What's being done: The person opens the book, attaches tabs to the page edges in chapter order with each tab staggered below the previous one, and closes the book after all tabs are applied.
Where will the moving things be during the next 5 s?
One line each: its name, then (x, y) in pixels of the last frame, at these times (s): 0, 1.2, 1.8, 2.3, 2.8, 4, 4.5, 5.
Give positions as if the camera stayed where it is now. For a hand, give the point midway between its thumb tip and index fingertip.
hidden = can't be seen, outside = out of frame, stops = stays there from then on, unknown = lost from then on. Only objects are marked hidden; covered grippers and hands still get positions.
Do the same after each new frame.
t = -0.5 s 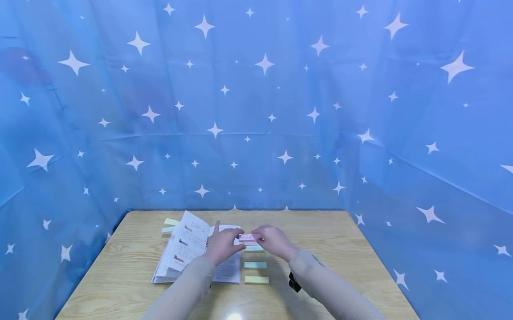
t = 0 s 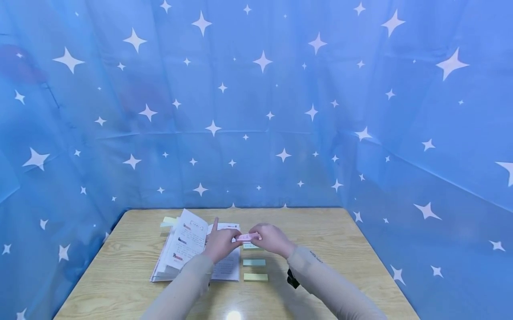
pink sticky tab pad: (245, 237) (243, 239) (240, 243) (237, 241) (232, 242) (259, 291) stops
single pink sticky tab: hidden hidden hidden hidden (234, 240) (257, 230) (252, 234) (248, 240)
left hand: (249, 242) (247, 243) (245, 246) (243, 244) (239, 244) (260, 293) (258, 295) (259, 284)
right hand: (257, 237) (257, 237) (252, 240) (246, 242) (245, 240) (271, 230) (266, 236) (262, 241)

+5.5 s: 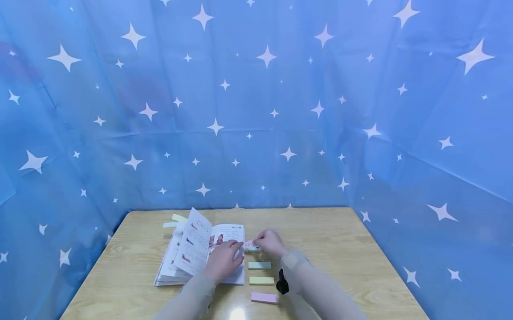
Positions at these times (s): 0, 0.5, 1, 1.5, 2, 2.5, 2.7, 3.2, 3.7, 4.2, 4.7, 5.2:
right hand: (261, 245) (259, 247) (258, 247) (260, 249) (261, 248) (261, 249) (262, 249) (267, 248) (247, 289) (245, 300) stops

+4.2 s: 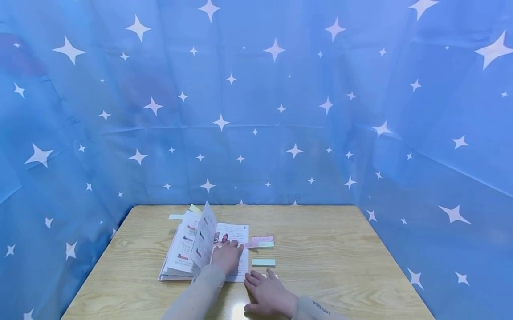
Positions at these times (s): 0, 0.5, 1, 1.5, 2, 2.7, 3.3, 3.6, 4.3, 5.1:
left hand: (247, 251) (249, 248) (249, 252) (251, 251) (251, 258) (240, 273) (239, 272) (239, 272) (240, 268) (240, 266)
right hand: (249, 297) (251, 294) (251, 294) (250, 297) (250, 298) (249, 293) (252, 291) (256, 286) stops

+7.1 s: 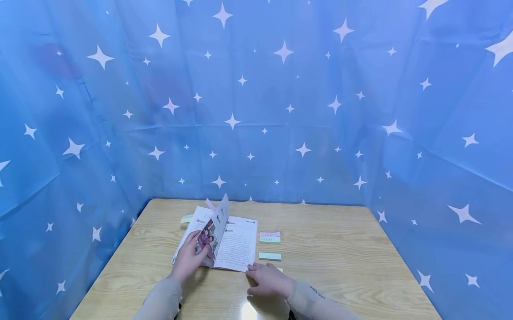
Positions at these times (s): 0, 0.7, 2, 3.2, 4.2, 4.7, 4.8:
single pink sticky tab: (212, 205) (231, 204) (253, 221) hidden (184, 233) stops
left hand: (214, 241) (223, 245) (242, 252) (217, 230) (234, 247) stops
right hand: (252, 284) (253, 282) (256, 256) (248, 277) stops

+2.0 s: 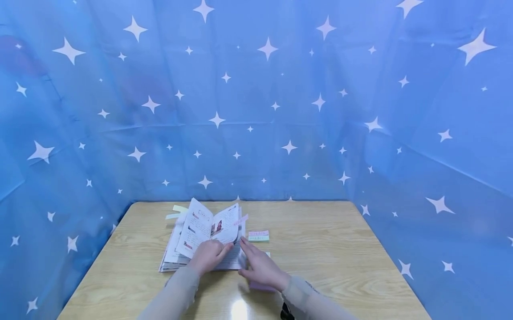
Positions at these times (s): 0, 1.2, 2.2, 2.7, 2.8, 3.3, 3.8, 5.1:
single pink sticky tab: (241, 220) hidden (170, 236) stops
left hand: (230, 253) (204, 233) (222, 248) (223, 251) (223, 252) (224, 251) (221, 245) unknown
right hand: (245, 257) (238, 278) (237, 282) (237, 282) (236, 280) (229, 273) (224, 270) (211, 252)

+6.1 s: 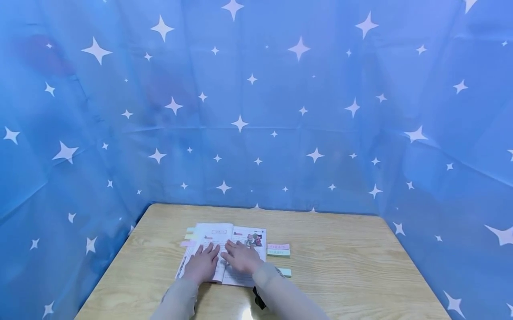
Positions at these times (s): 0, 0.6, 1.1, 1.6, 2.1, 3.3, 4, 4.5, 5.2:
left hand: (224, 253) (224, 253) (221, 254) (221, 253) (221, 255) (220, 256) (217, 261) (218, 260) (242, 265)
right hand: (230, 249) (229, 238) (232, 236) (231, 249) (226, 265) (218, 293) unknown

